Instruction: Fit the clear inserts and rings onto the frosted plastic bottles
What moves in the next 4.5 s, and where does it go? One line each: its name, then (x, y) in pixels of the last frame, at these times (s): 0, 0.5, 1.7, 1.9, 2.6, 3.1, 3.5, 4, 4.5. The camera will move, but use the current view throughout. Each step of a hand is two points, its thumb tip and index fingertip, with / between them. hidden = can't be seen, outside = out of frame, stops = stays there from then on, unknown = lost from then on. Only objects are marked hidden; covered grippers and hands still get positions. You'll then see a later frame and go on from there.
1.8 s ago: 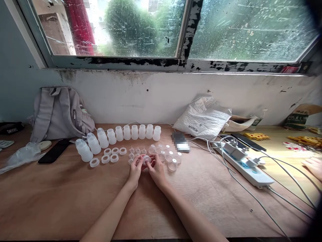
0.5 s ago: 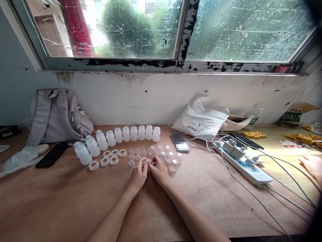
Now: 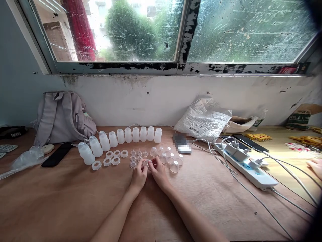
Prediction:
frosted plastic bottle: (113, 139) (113, 139) (113, 139) (113, 138) (124, 158) (132, 167) (132, 168) (133, 171) (134, 174)
white plastic screw ring: (146, 163) (149, 164) (146, 159) (147, 156) (147, 155) (146, 157) (143, 161) (142, 166) (143, 169)
clear silicone nipple insert: (146, 163) (149, 163) (147, 160) (150, 157) (150, 157) (149, 158) (147, 160) (146, 164) (147, 167)
left hand: (146, 165)/(149, 161) (150, 171)/(151, 158) (141, 155)/(141, 150) (122, 141)/(116, 136) (122, 155)/(123, 152) (137, 171)/(129, 156) (133, 173)/(132, 161) (133, 176)/(136, 164) (134, 178)/(137, 165)
right hand: (150, 162)/(151, 164) (148, 164)/(150, 161) (149, 163)/(148, 167) (151, 160)/(150, 164) (151, 160)/(149, 161) (152, 160)/(149, 159) (151, 161)/(150, 161) (150, 163)/(149, 165) (149, 162)/(153, 173)

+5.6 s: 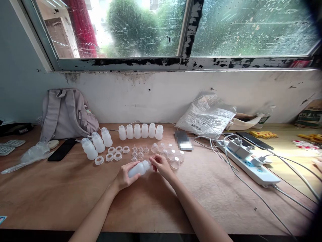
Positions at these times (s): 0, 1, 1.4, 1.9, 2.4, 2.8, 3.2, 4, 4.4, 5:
frosted plastic bottle: (137, 170) (137, 170) (138, 171) (136, 165) (136, 165) (138, 166) (138, 168) (140, 169) (143, 161) (140, 164)
white plastic screw ring: (146, 165) (145, 158) (145, 160) (143, 157) (143, 159) (145, 159) (146, 162) (146, 162) (146, 154) (138, 157)
clear silicone nipple insert: (149, 162) (148, 155) (147, 157) (146, 155) (146, 156) (148, 157) (149, 159) (149, 160) (148, 151) (138, 154)
clear dome cap: (164, 155) (164, 155) (164, 155) (162, 153) (157, 153) (149, 157) (149, 160) (149, 160) (147, 151) (138, 155)
left hand: (139, 175)/(141, 163) (140, 165)/(145, 165) (143, 170)/(145, 166) (140, 168)/(137, 158) (140, 169)/(137, 158) (140, 171)/(139, 159) (140, 172)/(139, 160) (140, 172)/(140, 161) (141, 170)/(141, 158) (141, 165)/(134, 150)
right hand: (150, 157)/(153, 163) (148, 161)/(144, 154) (148, 162)/(144, 156) (162, 155)/(161, 146) (161, 150)/(161, 147) (152, 156)/(151, 153) (152, 157)/(152, 158) (150, 157)/(152, 160) (146, 163)/(149, 148) (152, 157)/(152, 150)

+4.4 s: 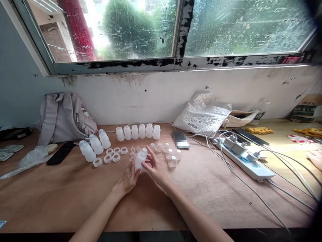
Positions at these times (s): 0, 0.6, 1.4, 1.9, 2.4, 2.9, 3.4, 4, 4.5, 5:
frosted plastic bottle: (140, 161) (137, 164) (118, 136) (113, 137) stops
white plastic screw ring: (143, 154) (135, 157) (116, 130) (112, 131) stops
clear silicone nipple insert: (144, 151) (135, 154) hidden hidden hidden (110, 127) stops
clear dome cap: (144, 151) (135, 155) (115, 126) (111, 128) stops
white plastic screw ring: (116, 157) (116, 157) (116, 157) (116, 157) (116, 157) (118, 153) (121, 149) (142, 159) (147, 162) (148, 162)
clear silicone nipple insert: (132, 160) (132, 160) (132, 160) (132, 160) (132, 160) (132, 160) (133, 161) (146, 163) (148, 164) (149, 163)
left hand: (139, 170)/(138, 158) (139, 165)/(131, 151) (118, 128)/(116, 124) (114, 130)/(112, 127) (115, 130)/(114, 126) (121, 157)/(120, 157) (116, 148)/(120, 149) (139, 155)/(141, 158) (144, 160)/(147, 159) (145, 160)/(148, 159)
right hand: (143, 163)/(146, 148) (149, 156)/(149, 150) (148, 156)/(147, 153) (146, 158)/(145, 156) (145, 160)/(144, 157) (132, 174)/(130, 162) (133, 170)/(130, 161) (148, 163)/(146, 162) (148, 162)/(148, 161) (148, 161)/(150, 161)

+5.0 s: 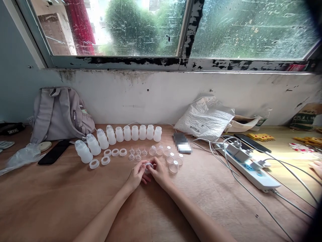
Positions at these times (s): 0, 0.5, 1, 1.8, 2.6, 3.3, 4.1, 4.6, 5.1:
left hand: (146, 164)/(149, 163) (148, 165)/(151, 164) (150, 165)/(152, 162) (142, 161)/(141, 157) (146, 164)/(146, 160) (146, 165)/(146, 161) (148, 171)/(149, 165) (150, 171)/(150, 166) (145, 168)/(146, 165)
right hand: (149, 165)/(150, 166) (151, 166)/(152, 166) (151, 165)/(149, 162) (153, 160)/(150, 157) (150, 165)/(147, 158) (147, 165)/(148, 162) (150, 166)/(152, 167) (151, 166)/(154, 167) (148, 166)/(149, 166)

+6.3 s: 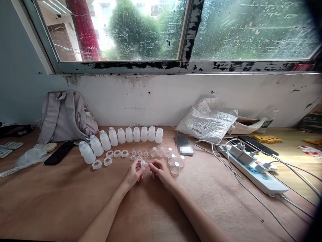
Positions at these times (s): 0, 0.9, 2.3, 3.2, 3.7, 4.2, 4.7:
frosted plastic bottle: (121, 136) (122, 136) (141, 165) (142, 171) (143, 170) (148, 179) (149, 179)
white plastic screw ring: (143, 165) (147, 163) (150, 160) (151, 168) (152, 167) (156, 167) (155, 165)
clear silicone nipple insert: (146, 165) (151, 163) (154, 158) (155, 166) (155, 165) (158, 164) (157, 161)
left hand: (147, 165)/(145, 163) (125, 133)/(122, 132) (141, 171)/(143, 159) (142, 177)/(148, 164) (144, 176)/(148, 164) (152, 175)/(157, 172) (156, 177)/(157, 176)
right hand: (149, 164)/(151, 168) (153, 161)/(154, 164) (157, 158)/(157, 158) (156, 161)/(159, 169) (154, 163)/(155, 165) (154, 165)/(150, 162) (152, 164)/(151, 164)

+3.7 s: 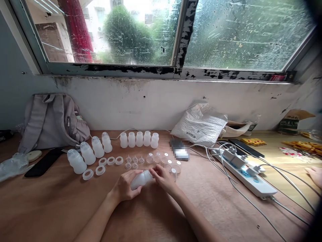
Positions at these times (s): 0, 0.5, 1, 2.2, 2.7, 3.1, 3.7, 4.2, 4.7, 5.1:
frosted plastic bottle: (139, 180) (145, 191) (146, 190) (134, 170) (136, 173) (136, 173) (136, 175) (135, 173) (131, 177) (129, 175)
white plastic screw ring: (148, 175) (153, 176) (152, 173) (140, 164) (143, 168) (143, 169) (143, 170) (139, 163) (130, 166) (127, 160)
clear silicone nipple insert: (151, 173) (155, 172) (153, 169) (142, 160) (146, 164) (147, 167) (146, 167) (141, 159) (130, 162) (127, 155)
clear dome cap: (149, 158) (149, 158) (149, 158) (151, 162) (148, 164) (147, 167) (146, 168) (140, 160) (130, 163) (127, 156)
left hand: (140, 186)/(144, 172) (149, 186)/(154, 181) (153, 187)/(153, 186) (136, 175)/(135, 162) (137, 179)/(137, 165) (137, 180)/(138, 166) (138, 180)/(138, 169) (133, 179)/(133, 166) (136, 182)/(127, 164) (132, 160)/(130, 153)
right hand: (150, 171)/(151, 172) (151, 174)/(146, 170) (148, 173)/(148, 173) (149, 164)/(150, 157) (151, 165)/(149, 157) (148, 168)/(146, 161) (146, 170)/(145, 163) (142, 176)/(142, 162) (145, 173)/(143, 168) (145, 171)/(143, 167)

